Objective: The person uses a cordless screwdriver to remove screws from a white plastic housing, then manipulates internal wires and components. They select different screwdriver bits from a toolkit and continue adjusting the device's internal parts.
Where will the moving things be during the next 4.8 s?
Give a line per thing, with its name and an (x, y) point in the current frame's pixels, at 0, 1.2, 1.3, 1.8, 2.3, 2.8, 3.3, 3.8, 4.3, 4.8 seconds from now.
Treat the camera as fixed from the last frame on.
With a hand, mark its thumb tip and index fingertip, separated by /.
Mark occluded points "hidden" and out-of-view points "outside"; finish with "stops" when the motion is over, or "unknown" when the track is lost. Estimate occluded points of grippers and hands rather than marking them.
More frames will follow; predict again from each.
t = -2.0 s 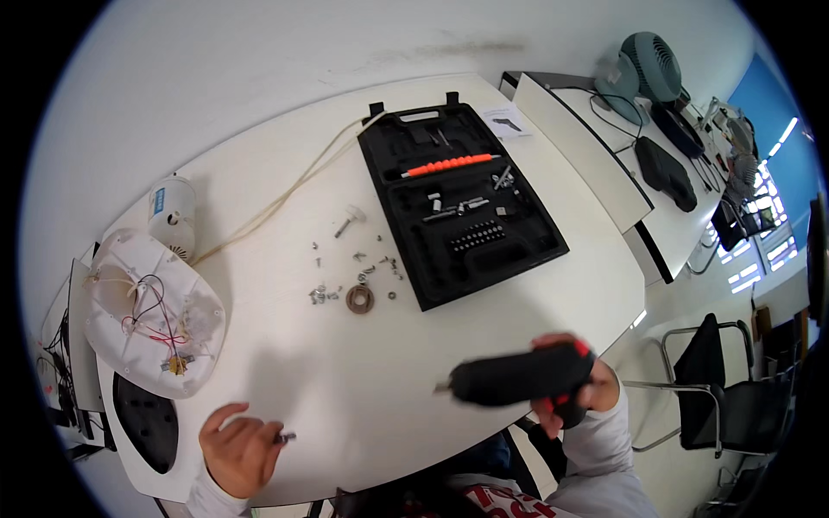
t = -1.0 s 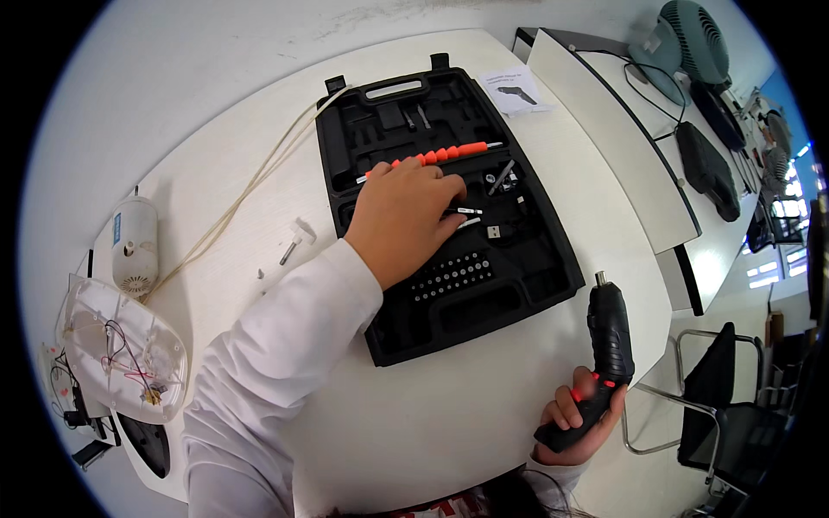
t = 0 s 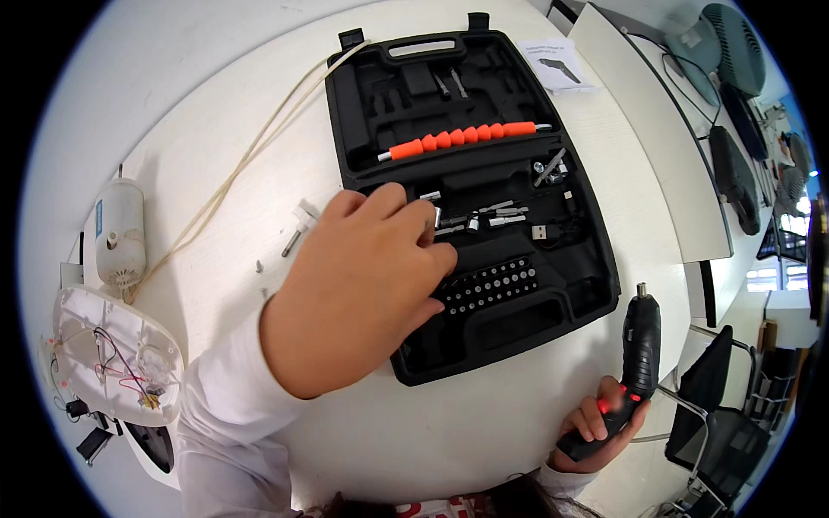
black and red cordless screwdriver: (640, 363) (644, 359) (644, 359) (644, 360) (643, 360) (644, 360) (644, 358) (644, 354) (671, 375) (577, 267)
left hand: (423, 300)/(437, 276) (450, 282)/(451, 277) (449, 282)/(451, 278) (445, 284)/(450, 279) (443, 286)/(447, 277) (454, 285)/(459, 282) (449, 284)/(454, 278) (378, 219)/(383, 195) (277, 336)/(271, 315) (345, 345)/(356, 332)
right hand: (648, 401)/(626, 361) (651, 401)/(628, 363) (651, 401)/(628, 363) (650, 402)/(629, 364) (650, 401)/(627, 363) (650, 402)/(628, 363) (651, 401)/(627, 361) (652, 393)/(628, 371) (625, 428)/(682, 361) (549, 332)/(616, 238)

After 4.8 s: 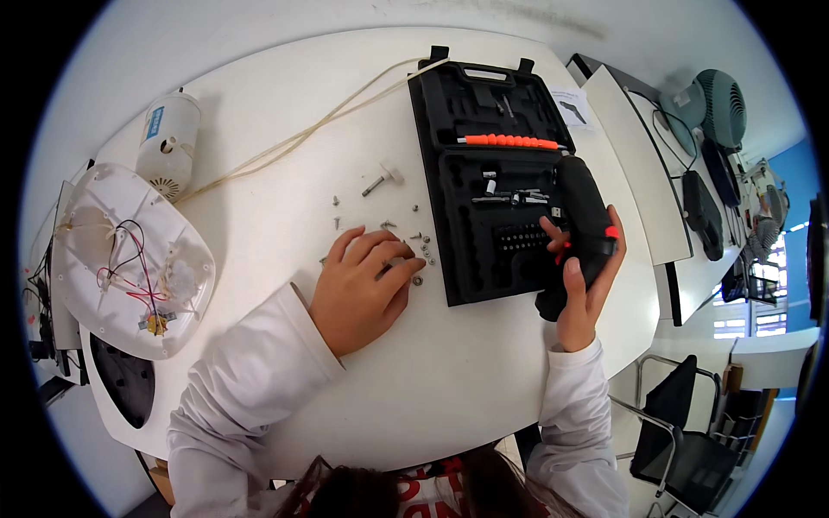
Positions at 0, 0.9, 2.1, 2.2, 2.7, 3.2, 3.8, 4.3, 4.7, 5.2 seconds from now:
black and red cordless screwdriver: (587, 220) (621, 217) (593, 324) (561, 330) (576, 301) (573, 306) (568, 324) (557, 336) (528, 332) (492, 344)
long grey Phillips bit: (491, 199) (495, 200) (434, 286) (435, 306) (457, 316) (461, 322) (460, 344) (460, 361) (417, 343) (398, 357)
left hand: (398, 281)/(417, 264) (469, 194)/(466, 189) (390, 286)/(396, 266) (390, 306)/(396, 285) (425, 323)/(427, 302) (426, 329)/(429, 314) (430, 346)/(430, 338) (441, 363)/(445, 357) (426, 346)/(432, 332) (409, 363)/(412, 348)
right hand: (572, 257)/(608, 209) (628, 245)/(630, 200) (630, 350)/(606, 275) (607, 356)/(573, 286) (612, 335)/(581, 256) (608, 338)/(582, 262) (592, 358)/(582, 288) (576, 369)/(563, 308) (561, 370)/(522, 302) (516, 364)/(508, 325)

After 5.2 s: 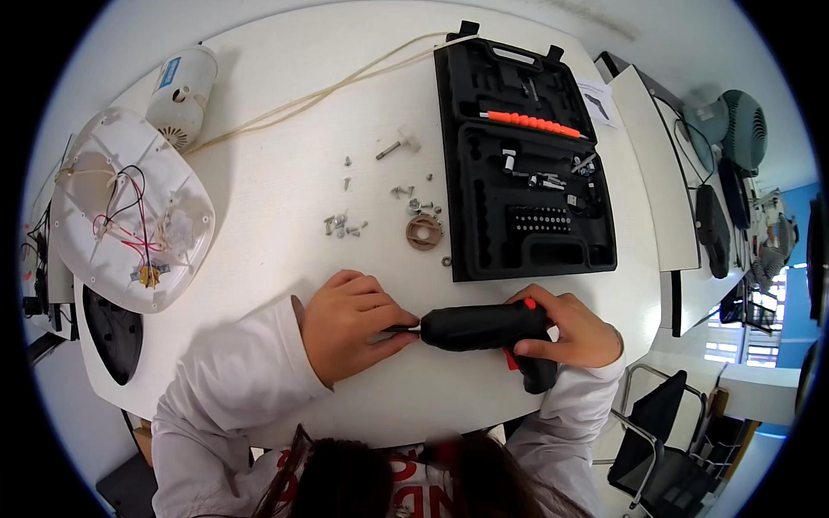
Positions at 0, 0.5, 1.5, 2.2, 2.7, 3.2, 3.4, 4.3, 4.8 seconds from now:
black and red cordless screwdriver: (495, 328) (497, 325) (497, 325) (497, 325) (482, 354) (412, 384) (378, 399) (220, 354) (251, 326)
long grey Phillips bit: (396, 329) (404, 330) (404, 330) (404, 330) (379, 341) (298, 361) (251, 375) (164, 281) (201, 235)
left hand: (406, 338)/(412, 323) (412, 335)/(415, 325) (414, 332)/(419, 320) (408, 333)/(414, 316) (374, 341)/(381, 330) (310, 362)/(314, 349) (271, 363)/(268, 352) (141, 275)/(131, 240) (132, 268)/(144, 251)
right hand: (517, 352)/(513, 310) (581, 249)/(582, 240) (576, 231)/(579, 223) (559, 338)/(567, 315) (484, 399)/(513, 347) (427, 432)/(441, 364) (403, 461)/(403, 352) (221, 426)/(245, 320) (236, 406)/(307, 300)

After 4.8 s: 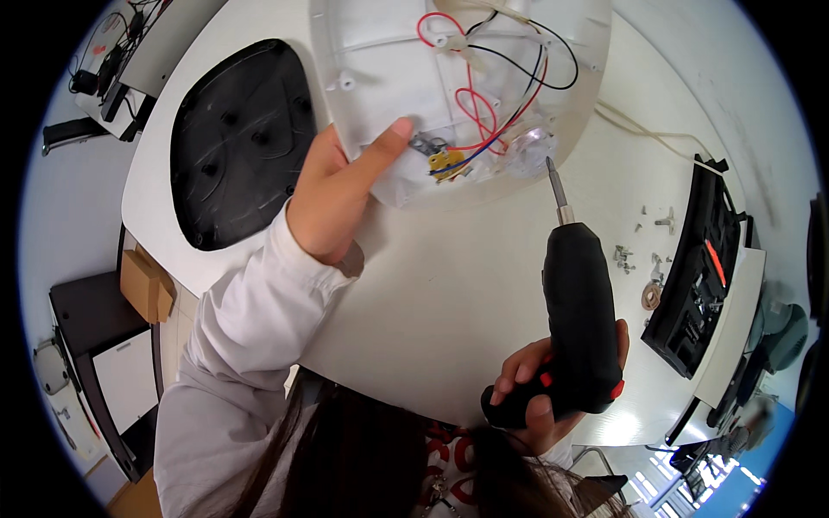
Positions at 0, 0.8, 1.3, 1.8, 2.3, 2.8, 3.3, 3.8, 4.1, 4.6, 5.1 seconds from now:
black and red cordless screwdriver: (580, 321) (560, 345) (562, 348) (559, 350) (559, 355) (559, 356) (562, 356) (564, 345) (567, 353) (566, 339) (575, 304)
white plastic housing with wires: (464, 71) (444, 94) (443, 101) (443, 103) (438, 101) (433, 102) (434, 100) (431, 98) (436, 99) (438, 96) (444, 74)
long grey Phillips bit: (556, 183) (527, 209) (529, 212) (526, 214) (523, 218) (525, 220) (528, 220) (530, 214) (536, 219) (532, 210) (523, 171)
left hand: (413, 124)/(421, 112) (336, 92)/(320, 74) (335, 96)/(324, 75) (331, 97)/(320, 75) (323, 98)/(303, 81) (319, 98)/(301, 81) (315, 99)/(295, 81) (318, 100)/(299, 84) (321, 104)/(301, 88) (324, 102)/(306, 86) (345, 79)/(351, 76)
right hand: (541, 400)/(624, 323) (530, 446)/(538, 360) (527, 448)/(528, 377) (524, 455)/(521, 395) (510, 458)/(513, 399) (493, 454)/(616, 381) (504, 449)/(619, 378) (500, 453)/(613, 364) (506, 457)/(608, 377) (519, 431)/(606, 350) (567, 369)/(592, 319)

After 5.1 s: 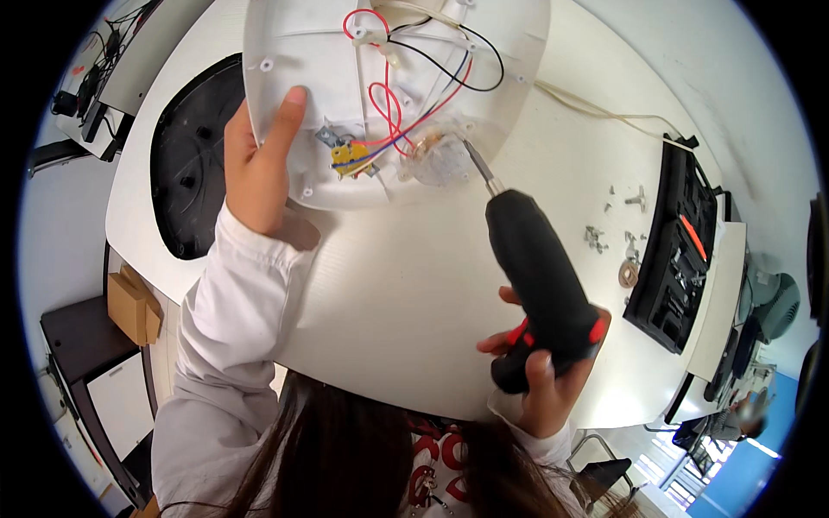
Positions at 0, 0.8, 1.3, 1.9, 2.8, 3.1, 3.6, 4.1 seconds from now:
black and red cordless screwdriver: (544, 285) (559, 276) (566, 278) (556, 285) (562, 281) (562, 280) (570, 288) (591, 297)
white plastic housing with wires: (395, 75) (401, 65) (400, 65) (400, 62) (399, 64) (400, 63) (407, 67) (413, 69)
long grey Phillips bit: (478, 159) (480, 159) (480, 162) (475, 165) (474, 162) (474, 162) (484, 168) (499, 175)
left hand: (302, 89)/(310, 85) (304, 81)/(316, 76) (305, 80)/(317, 74) (306, 80)/(319, 79) (306, 83)/(323, 81) (306, 83)/(325, 82) (308, 92)/(328, 80) (312, 105)/(333, 89)
right hand: (540, 348)/(564, 299) (531, 322)/(579, 284) (579, 329)/(615, 274) (572, 346)/(608, 265) (589, 349)/(620, 256) (581, 346)/(618, 258) (580, 359)/(623, 264) (592, 374)/(643, 269)

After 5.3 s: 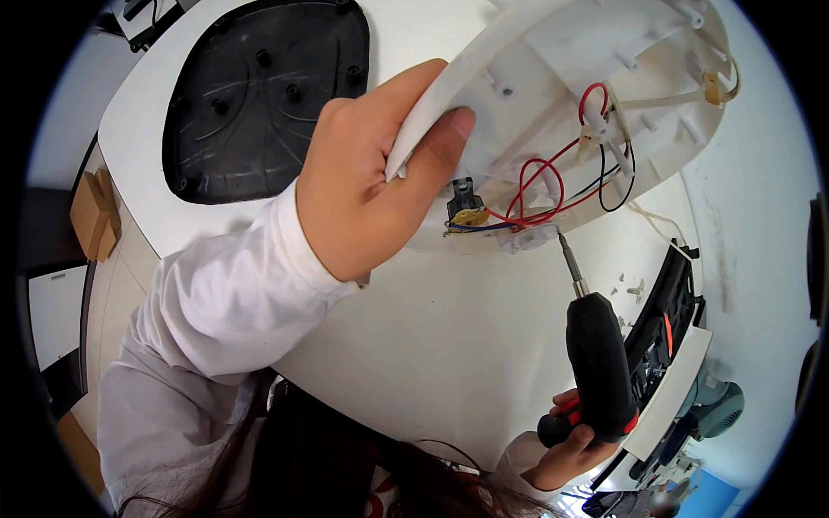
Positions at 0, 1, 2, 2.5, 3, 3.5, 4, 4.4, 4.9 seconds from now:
black and red cordless screwdriver: (601, 373) (590, 359) (589, 360) (604, 358) (606, 385) (575, 406) (550, 413) stops
white plastic housing with wires: (570, 119) (519, 129) (517, 125) (525, 134) (482, 101) (479, 112) (474, 116) (481, 118) (475, 119)
long grey Phillips bit: (570, 258) (558, 230) (564, 235) (566, 243) (585, 291) (509, 338) (501, 318) (507, 307) (517, 310)
left hand: (460, 121)/(461, 126) (439, 88)/(439, 84) (439, 96)/(432, 71) (449, 111)/(441, 86) (352, 53)/(370, 39) (340, 66)/(346, 50) (333, 73)/(355, 60) (359, 75)/(355, 54) (341, 73)/(347, 55)
right hand: (588, 431)/(611, 380) (551, 395)/(620, 358) (537, 396)/(620, 356) (574, 401)/(622, 357) (604, 444)/(583, 390) (563, 469)/(562, 390) (469, 365)/(495, 365) (463, 369)/(485, 370) (465, 389)/(482, 390)

